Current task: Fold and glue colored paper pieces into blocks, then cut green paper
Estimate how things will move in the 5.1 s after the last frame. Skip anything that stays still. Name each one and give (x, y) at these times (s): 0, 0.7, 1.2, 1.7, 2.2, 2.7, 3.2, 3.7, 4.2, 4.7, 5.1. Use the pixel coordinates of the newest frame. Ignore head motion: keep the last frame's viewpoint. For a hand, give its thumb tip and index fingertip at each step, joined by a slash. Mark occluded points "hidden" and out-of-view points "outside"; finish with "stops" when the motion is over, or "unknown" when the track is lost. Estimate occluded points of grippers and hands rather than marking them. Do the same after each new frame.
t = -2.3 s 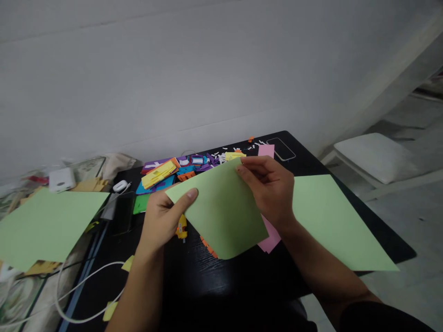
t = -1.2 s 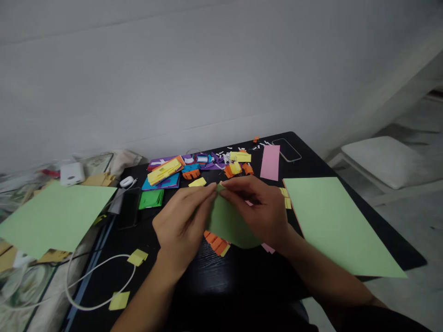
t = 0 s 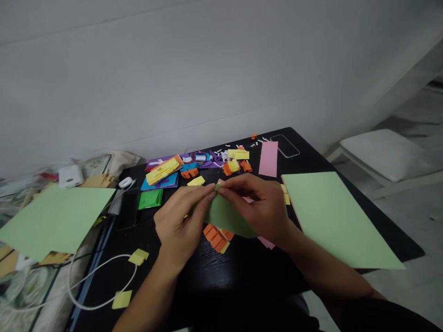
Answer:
light green paper sheet: (226, 214) (229, 202) (230, 196) (236, 196) (230, 254) (228, 200) (228, 218) (222, 195) (217, 203) (219, 199) (220, 200)
left hand: (211, 195)/(216, 188) (197, 194)/(193, 181) (191, 174)/(187, 175) (203, 178)/(205, 183) (224, 205)/(219, 215) (192, 186)/(186, 198) (211, 191)/(208, 196) (197, 181)/(193, 175) (208, 189)/(210, 178) (210, 189)/(214, 176) (209, 189)/(214, 179)
right hand: (220, 189)/(219, 188) (240, 166)/(240, 167) (248, 156)/(250, 157) (258, 152)/(259, 154) (228, 199)/(228, 192) (251, 159)/(253, 165) (219, 196)/(224, 194) (238, 172)/(239, 155) (228, 180)/(218, 178) (226, 180)/(217, 176) (227, 180)/(214, 178)

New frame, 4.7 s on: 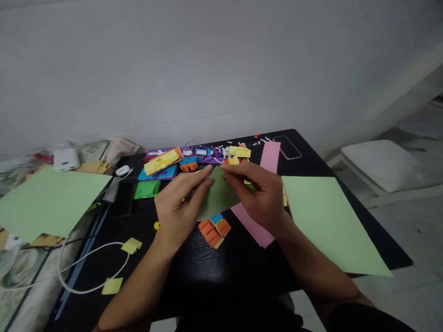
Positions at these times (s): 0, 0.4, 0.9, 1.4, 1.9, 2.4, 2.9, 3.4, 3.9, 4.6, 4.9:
light green paper sheet: (219, 194) (219, 195) (211, 196) (205, 196) (219, 239) (252, 304) (235, 292) (195, 278) (194, 282) (225, 282) (222, 290)
orange folded paper block: (214, 232) (214, 232) (214, 232) (214, 232) (214, 232) (214, 232) (214, 232) (208, 235) (219, 237) (248, 219) (248, 219)
yellow, blue and pink folded paper block: (217, 219) (217, 219) (217, 219) (217, 219) (217, 219) (217, 219) (217, 219) (217, 219) (217, 219) (216, 230) (214, 236)
left hand: (209, 183)/(215, 170) (209, 183)/(216, 173) (198, 176)/(198, 176) (172, 167)/(169, 166) (187, 223)/(187, 223) (233, 272)/(230, 264) (209, 256)/(210, 263) (164, 249)/(165, 252) (166, 248)/(167, 251) (195, 247)/(195, 252) (190, 254)/(189, 259)
right hand: (228, 175)/(218, 170) (229, 175)/(215, 172) (223, 183)/(216, 173) (239, 163)/(239, 163) (249, 207)/(247, 208) (234, 262)/(235, 266) (227, 268)/(223, 252) (225, 229)/(216, 220) (235, 241)/(218, 219) (231, 231)/(217, 220) (219, 243)/(203, 230)

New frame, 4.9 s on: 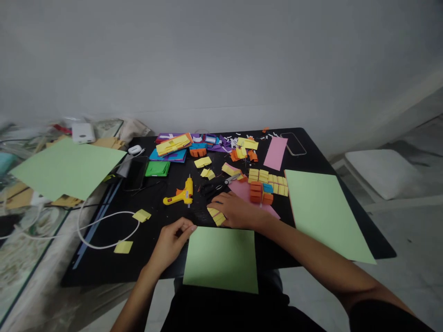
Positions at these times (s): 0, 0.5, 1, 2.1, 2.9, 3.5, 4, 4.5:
light green paper sheet: (221, 258) (216, 248) (216, 250) (221, 240) (228, 237) (228, 237) (226, 240) (226, 237)
yellow, blue and pink folded paper block: (217, 215) (236, 208) (234, 212) (266, 187) stops
left hand: (195, 225)/(194, 231) (192, 217)/(190, 223) (194, 218)/(192, 224) (210, 231)/(217, 218) (222, 233)/(221, 216) stops
right hand: (221, 221)/(207, 209) (239, 209)/(230, 194) (238, 216)/(226, 200) (231, 232)/(214, 219) (240, 222)/(232, 211) (240, 219)/(232, 211) (222, 211)/(223, 215) (237, 206)/(240, 212)

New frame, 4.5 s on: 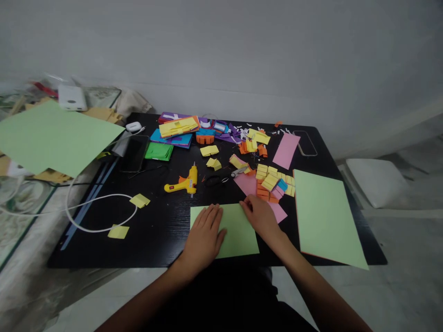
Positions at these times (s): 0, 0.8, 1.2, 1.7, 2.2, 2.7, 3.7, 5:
light green paper sheet: (227, 231) (219, 238) (220, 238) (218, 237) (218, 237) (215, 236) (218, 240) (235, 207)
left hand: (224, 228)/(224, 210) (225, 217)/(224, 221) (227, 210)/(224, 216) (205, 206)/(201, 215) (176, 200)/(173, 206) (208, 227)/(215, 213) (208, 233)/(215, 220) (213, 186)/(203, 190)
right hand: (241, 201)/(244, 207) (238, 216)/(238, 218) (238, 217)/(239, 218) (238, 217)/(241, 220) (240, 214)/(239, 218) (221, 227)/(216, 215) (241, 273)/(231, 253) (258, 199)/(256, 194)

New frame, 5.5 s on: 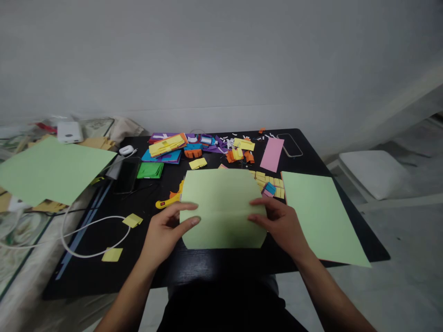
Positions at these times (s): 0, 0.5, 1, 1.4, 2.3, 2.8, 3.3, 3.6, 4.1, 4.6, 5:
light green paper sheet: (223, 209) (222, 200) (218, 249) (215, 249) (223, 245) (222, 248) (222, 246) (218, 256) (216, 259) (213, 256) (212, 258)
left hand: (198, 217)/(195, 209) (193, 218)/(194, 211) (210, 234)/(213, 239) (193, 222)/(191, 228) (210, 244)/(214, 228) (211, 245)/(214, 227) (209, 246)/(213, 229) (211, 236)/(214, 232) (212, 225)/(211, 227) (177, 227)/(175, 233) (184, 232)/(189, 233)
right hand: (247, 214)/(250, 205) (248, 212)/(250, 200) (224, 239)/(219, 240) (244, 217)/(244, 224) (238, 229)/(232, 218) (216, 216)/(218, 221) (244, 210)/(248, 217) (229, 224)/(229, 228) (227, 227)/(227, 230) (227, 225)/(227, 229) (243, 289)/(226, 264)

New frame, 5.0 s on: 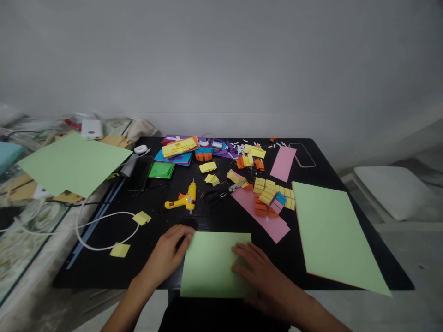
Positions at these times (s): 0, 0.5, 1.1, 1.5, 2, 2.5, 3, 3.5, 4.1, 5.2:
light green paper sheet: (217, 264) (218, 259) (220, 249) (225, 239) (234, 255) (223, 244) (223, 249) (223, 254) (223, 256) (222, 248)
yellow hot glue gun: (185, 199) (185, 199) (185, 199) (185, 199) (185, 199) (187, 197) (183, 186) stops
left hand: (190, 234)/(195, 236) (220, 286)/(227, 267) (227, 281)/(229, 277) (227, 254)/(225, 261) (223, 228)/(216, 237) (179, 203)/(180, 197) (189, 208)/(186, 204) (201, 227)/(196, 211) (194, 221)/(184, 232) (187, 232)/(178, 247)
right hand: (247, 301)/(230, 272) (240, 315)/(230, 278) (241, 270)/(239, 276) (246, 244)/(243, 229) (248, 228)/(254, 212) (252, 220)/(244, 210) (226, 250)/(220, 226) (226, 232)/(222, 216) (227, 230)/(223, 212) (231, 229)/(227, 214)

